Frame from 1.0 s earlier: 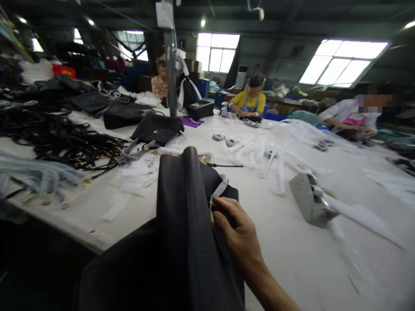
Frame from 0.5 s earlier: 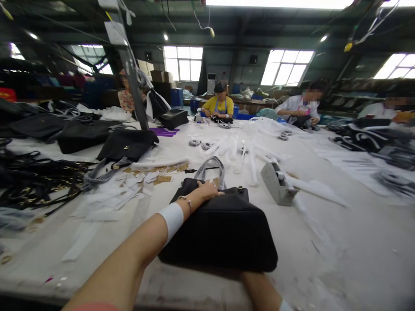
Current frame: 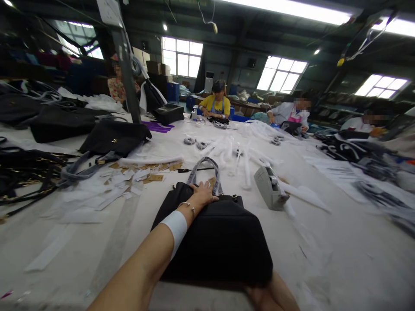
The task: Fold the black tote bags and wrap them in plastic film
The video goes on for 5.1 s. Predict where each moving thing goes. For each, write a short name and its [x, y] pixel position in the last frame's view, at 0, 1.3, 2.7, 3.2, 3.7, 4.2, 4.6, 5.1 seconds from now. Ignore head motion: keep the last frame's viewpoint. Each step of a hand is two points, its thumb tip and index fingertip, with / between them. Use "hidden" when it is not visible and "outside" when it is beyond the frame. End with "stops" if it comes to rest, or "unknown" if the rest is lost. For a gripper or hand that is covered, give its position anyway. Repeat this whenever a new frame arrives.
black tote bag with wrapped handles: [213, 233] [208, 234] [202, 221] [202, 217] [202, 214] [204, 216] [208, 214] [207, 216]
left hand: [219, 197]/[214, 186] [203, 260]/[205, 225] [181, 239]/[193, 211] [181, 197]/[177, 193] [185, 189]/[187, 188] [210, 195]/[199, 195] [208, 201]/[199, 198] [208, 205]/[200, 197]

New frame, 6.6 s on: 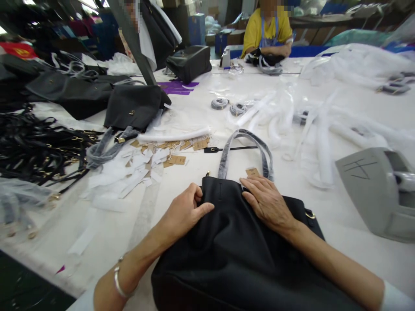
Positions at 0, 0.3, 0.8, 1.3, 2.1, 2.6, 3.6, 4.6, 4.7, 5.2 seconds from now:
black tote bag with wrapped handles: [237, 249] [237, 256] [243, 255] [238, 246] [235, 239] [231, 234] [220, 232] [229, 219] stops
left hand: [207, 202]/[200, 199] [203, 196]/[195, 207] [223, 201]/[221, 195] [206, 183]/[206, 192] [211, 217]/[213, 219] [204, 199]/[194, 201] [177, 212]/[177, 220] [212, 210]/[215, 205] [209, 203]/[211, 197] [223, 202]/[221, 199]
right hand: [244, 193]/[239, 180] [244, 194]/[239, 182] [251, 192]/[246, 179] [249, 195]/[245, 180] [252, 193]/[247, 181] [252, 188]/[245, 177] [210, 195]/[201, 197] [227, 191]/[225, 186] [226, 190]/[225, 186] [228, 192]/[226, 190]

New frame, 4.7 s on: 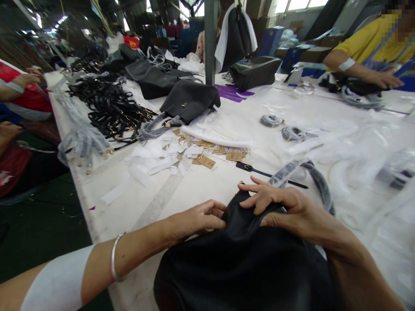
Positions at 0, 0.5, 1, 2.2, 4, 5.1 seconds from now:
black tote bag with wrapped handles: [246, 259] [249, 264] [244, 260] [241, 266] [245, 268] outside
left hand: [228, 226]/[230, 218] [247, 236]/[243, 228] [228, 218]/[225, 215] [214, 215]/[208, 224] [215, 248]/[201, 250] [210, 240]/[200, 236]
right hand: [257, 224]/[256, 218] [260, 230]/[257, 224] [247, 222]/[244, 217] [230, 202]/[228, 200] [230, 203]/[229, 199] [225, 259]/[215, 224]

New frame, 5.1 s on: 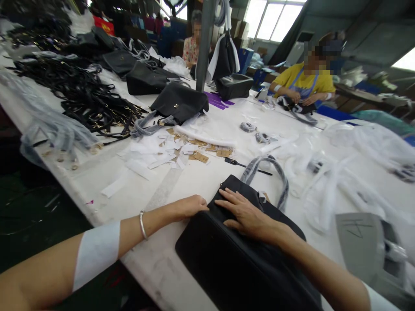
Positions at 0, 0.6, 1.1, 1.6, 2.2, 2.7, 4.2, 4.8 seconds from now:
black tote bag with wrapped handles: [246, 249] [251, 276] [244, 263] [247, 265] [253, 265] [257, 238] [263, 239] [262, 241]
left hand: [213, 213]/[204, 213] [203, 230]/[209, 216] [215, 215]/[207, 213] [223, 198]/[212, 211] [292, 223]/[274, 217] [307, 227]/[297, 226] [320, 216]/[305, 216] [316, 220]/[315, 222]
right hand: [225, 223]/[216, 202] [216, 223]/[210, 202] [221, 217]/[211, 199] [232, 229]/[227, 198] [247, 249]/[241, 222] [243, 247]/[241, 219] [303, 246]/[305, 250] [302, 242]/[299, 251]

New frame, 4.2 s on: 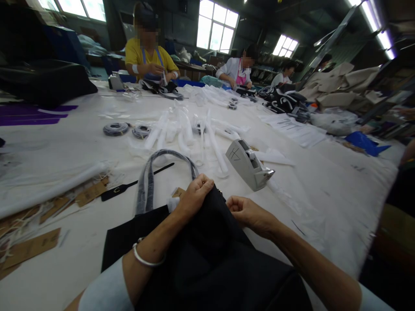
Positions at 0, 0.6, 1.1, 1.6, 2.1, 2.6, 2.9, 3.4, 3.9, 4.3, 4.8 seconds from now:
black tote bag with wrapped handles: [198, 257] [198, 260] [199, 261] [197, 269] [197, 270] [200, 275] [199, 268] [197, 268] [199, 272] [198, 268] [196, 266]
left hand: [215, 180]/[210, 187] [217, 183]/[218, 182] [228, 204]/[232, 201] [226, 204]/[225, 204] [226, 200]/[224, 200] [225, 198]/[222, 201] [223, 194]/[219, 196] [224, 194]/[220, 195] [230, 200]/[226, 206] [230, 195]/[223, 201] [232, 201]/[223, 201]
right hand: [224, 216]/[228, 211] [221, 216]/[225, 222] [228, 204]/[226, 213] [242, 284]/[223, 258] [257, 236]/[268, 246] [256, 254]/[292, 263] [245, 216]/[260, 242] [227, 224]/[241, 225] [229, 212]/[238, 220] [251, 246]/[251, 242] [251, 239]/[252, 243]

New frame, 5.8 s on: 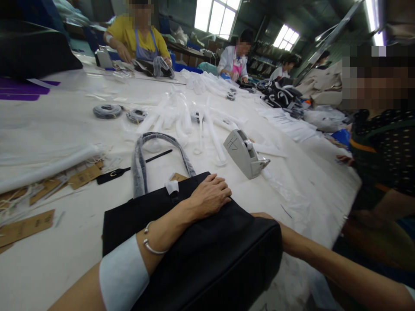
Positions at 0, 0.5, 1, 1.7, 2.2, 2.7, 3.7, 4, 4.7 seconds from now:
black tote bag with wrapped handles: [193, 242] [194, 242] [191, 243] [193, 243] [193, 243] [193, 244] [192, 279] [197, 284] [198, 290]
left hand: [231, 200]/[228, 196] [230, 201]/[226, 196] [232, 202]/[232, 197] [230, 200]/[225, 201] [231, 201]/[229, 202] [233, 205]/[232, 206] outside/[105, 299] outside outside

